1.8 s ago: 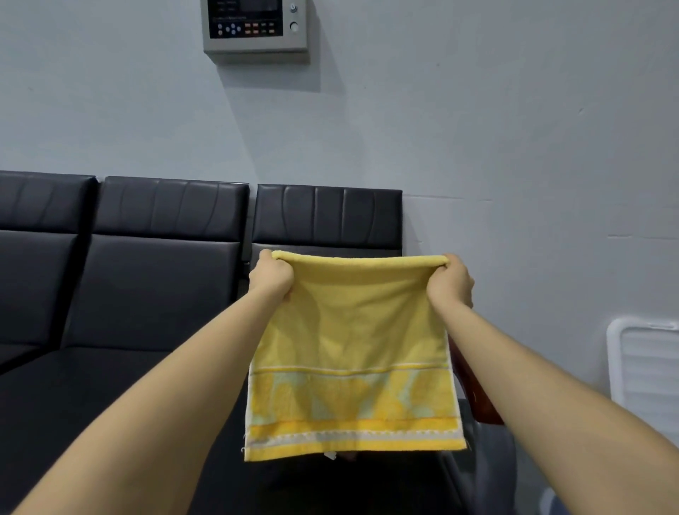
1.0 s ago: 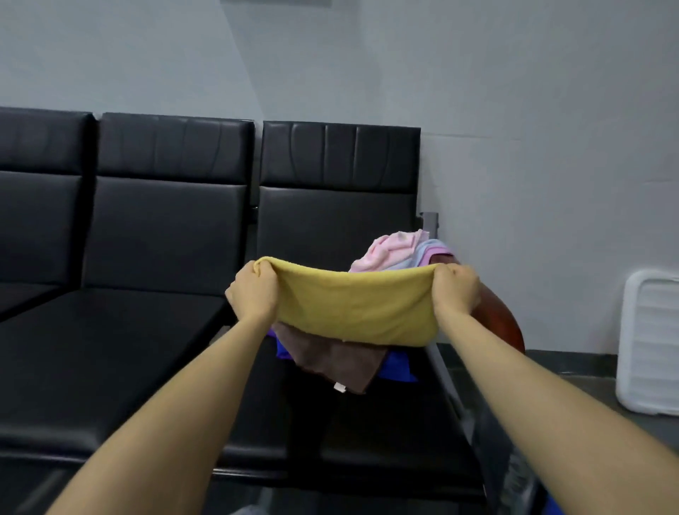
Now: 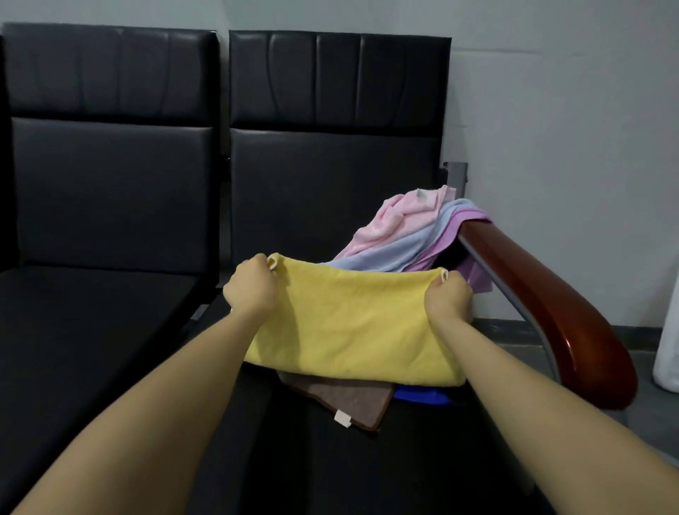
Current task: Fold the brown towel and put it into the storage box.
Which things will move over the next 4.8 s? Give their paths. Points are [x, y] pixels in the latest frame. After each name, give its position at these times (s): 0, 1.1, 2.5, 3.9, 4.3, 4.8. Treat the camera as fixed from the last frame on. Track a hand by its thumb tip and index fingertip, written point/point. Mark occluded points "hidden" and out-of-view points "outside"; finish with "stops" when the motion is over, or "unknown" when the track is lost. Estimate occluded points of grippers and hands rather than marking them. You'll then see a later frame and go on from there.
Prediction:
yellow patterned towel: [355, 324] [351, 341] [412, 343] [563, 313] outside outside
left hand: [257, 268]/[261, 278] [281, 284]/[270, 288] [382, 331]/[358, 303] [462, 271]/[430, 245] outside outside
right hand: [445, 278]/[442, 283] [346, 339]/[334, 317] [447, 358]/[458, 346] [565, 298]/[588, 287] outside outside

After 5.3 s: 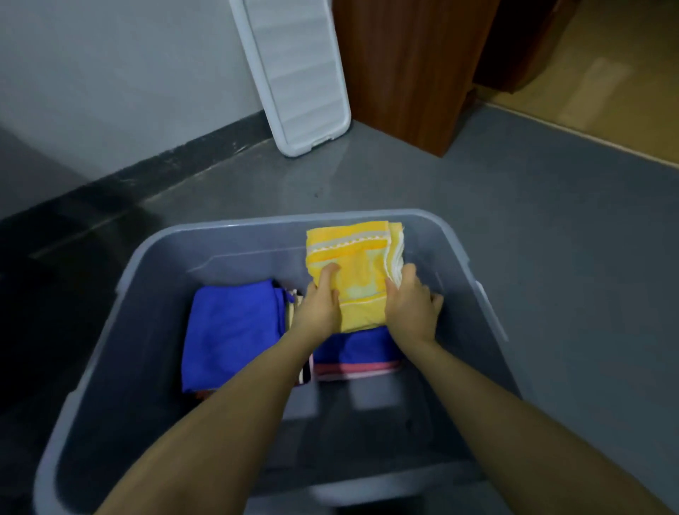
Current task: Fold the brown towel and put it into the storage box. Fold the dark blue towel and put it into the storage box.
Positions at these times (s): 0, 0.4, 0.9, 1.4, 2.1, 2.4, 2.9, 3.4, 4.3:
yellow patterned towel: [356, 276] [348, 318] [355, 320] [350, 323] [339, 362] [339, 362] hidden hidden hidden
left hand: [333, 290]/[333, 267] [334, 325]/[325, 288] [333, 313]/[330, 281] [332, 313]/[332, 287] [38, 151]/[59, 151] unknown
right hand: [390, 280]/[401, 279] [379, 314]/[389, 302] [386, 316]/[389, 290] [363, 315]/[360, 292] [214, 174]/[211, 166] outside unknown

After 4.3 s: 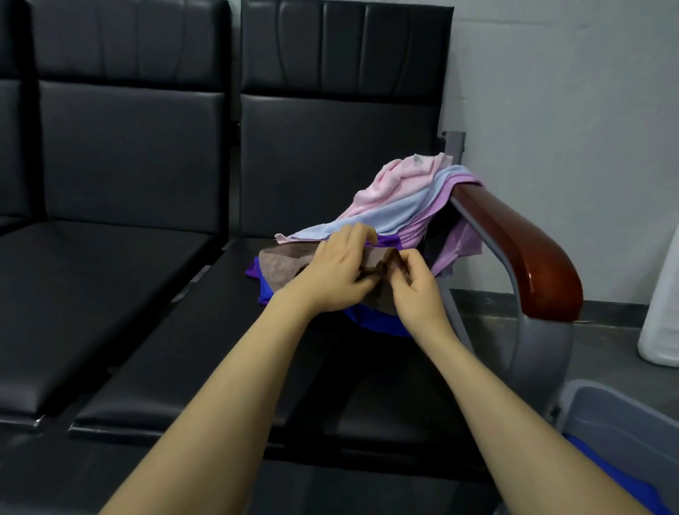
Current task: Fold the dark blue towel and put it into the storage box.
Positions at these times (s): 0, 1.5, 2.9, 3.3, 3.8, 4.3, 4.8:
brown towel: [329, 268] [342, 231] [356, 254] [358, 313] [359, 319] [347, 308] [362, 307]
left hand: [378, 272]/[372, 248] [271, 161]/[267, 172] [261, 196]/[263, 204] [281, 266]/[289, 265] [298, 248]/[288, 243] [282, 293]/[270, 292] [347, 255]/[354, 254]
right hand: [387, 265]/[385, 264] [455, 186]/[436, 183] [461, 188]/[451, 204] [423, 278]/[425, 279] [418, 281]/[424, 269] [349, 318]/[352, 290] [376, 304]/[373, 297]

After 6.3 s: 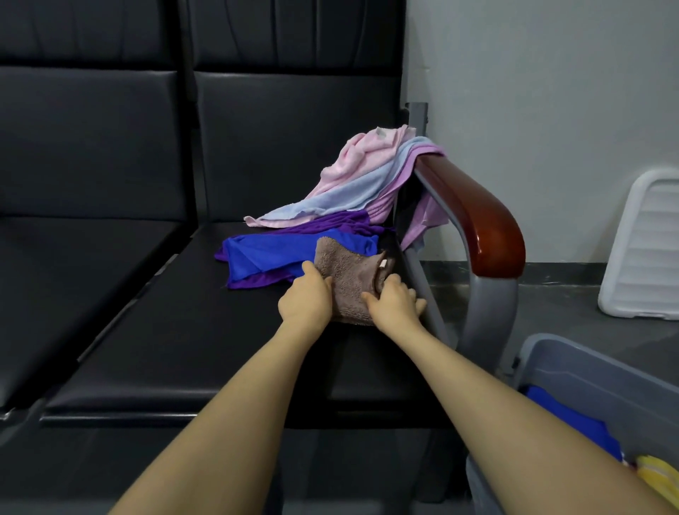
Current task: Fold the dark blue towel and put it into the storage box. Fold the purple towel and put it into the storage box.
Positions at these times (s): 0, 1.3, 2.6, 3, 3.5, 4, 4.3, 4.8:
brown towel: [351, 280] outside [605, 448] [583, 452] [583, 452] hidden hidden hidden
dark blue towel: [292, 253] [292, 253] [292, 253] [292, 253] [292, 253] [292, 253] [315, 260] [317, 259]
left hand: [326, 273]/[310, 275] [651, 304]/[614, 296] [573, 414]/[564, 407] [621, 307]/[609, 309] [421, 215]/[423, 215] [305, 257]/[311, 244] [302, 278]/[312, 249] [300, 269]/[303, 262]
right hand: [365, 289]/[386, 283] outside [643, 452]/[638, 430] [670, 363]/[661, 340] [489, 230]/[477, 224] [343, 271]/[345, 270] [326, 296]/[339, 280] [338, 299]/[344, 286]

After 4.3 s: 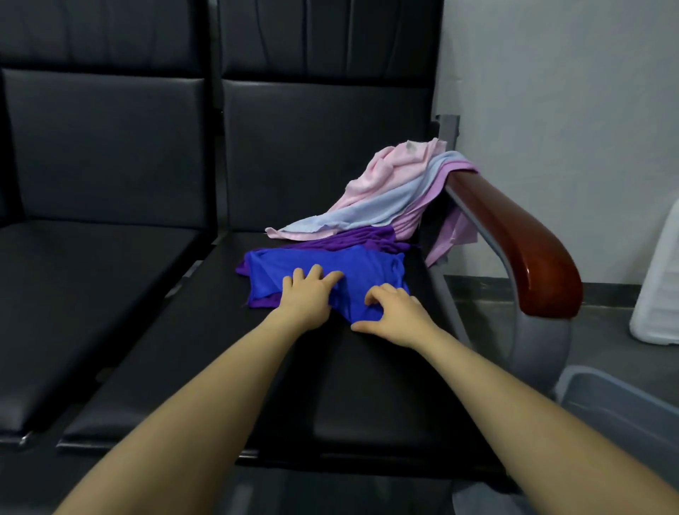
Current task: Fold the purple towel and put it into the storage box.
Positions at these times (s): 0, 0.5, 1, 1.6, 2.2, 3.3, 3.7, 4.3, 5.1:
dark blue towel: [337, 276] [341, 275] [347, 277] [346, 250] [337, 261] [345, 240] [340, 191] [354, 263] [343, 293]
left hand: [328, 300]/[339, 269] [328, 293]/[330, 284] [292, 300]/[296, 285] [239, 206]/[253, 208] [194, 91]/[229, 71] [197, 105]/[210, 108] [199, 72]/[213, 75] [229, 212]/[233, 231] [245, 255]/[249, 247]
right hand: [353, 321]/[366, 303] [366, 325]/[372, 310] [422, 265]/[411, 269] [431, 223]/[421, 201] [488, 95]/[474, 88] [488, 126]/[465, 124] [488, 100]/[471, 94] [476, 222]/[460, 231] [427, 248]/[420, 246]

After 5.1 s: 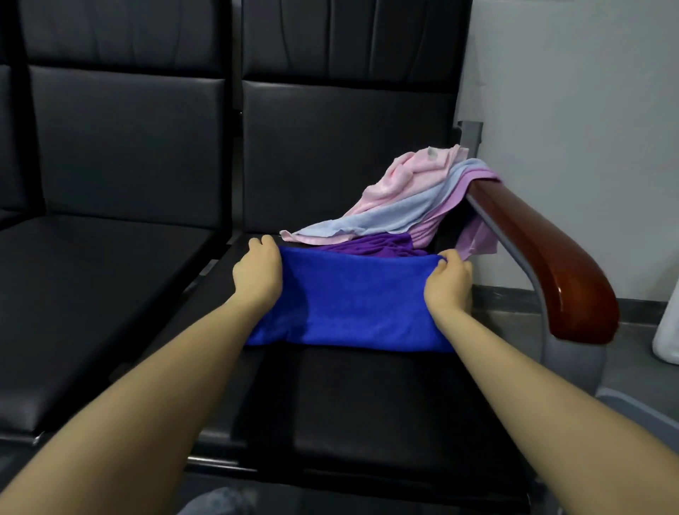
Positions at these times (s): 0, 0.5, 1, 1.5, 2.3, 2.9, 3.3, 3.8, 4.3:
dark blue towel: [355, 299] [345, 307] [339, 310] [347, 324] [396, 321] [385, 324] [399, 330] [394, 326] [389, 327]
left hand: [261, 260]/[265, 252] [276, 288]/[265, 276] [258, 304]/[248, 308] [293, 271]/[287, 283] [371, 330]/[354, 309] [348, 330]/[348, 315] [355, 334]/[359, 318] [395, 340]/[405, 310] [407, 335]/[422, 279]
right hand: [447, 260]/[439, 257] [372, 289]/[369, 272] [340, 323]/[344, 289] [343, 319]/[341, 298] [416, 333]/[443, 322] [390, 345]/[419, 334] [438, 354]/[435, 324] [449, 357]/[441, 343] [468, 354]/[459, 344]

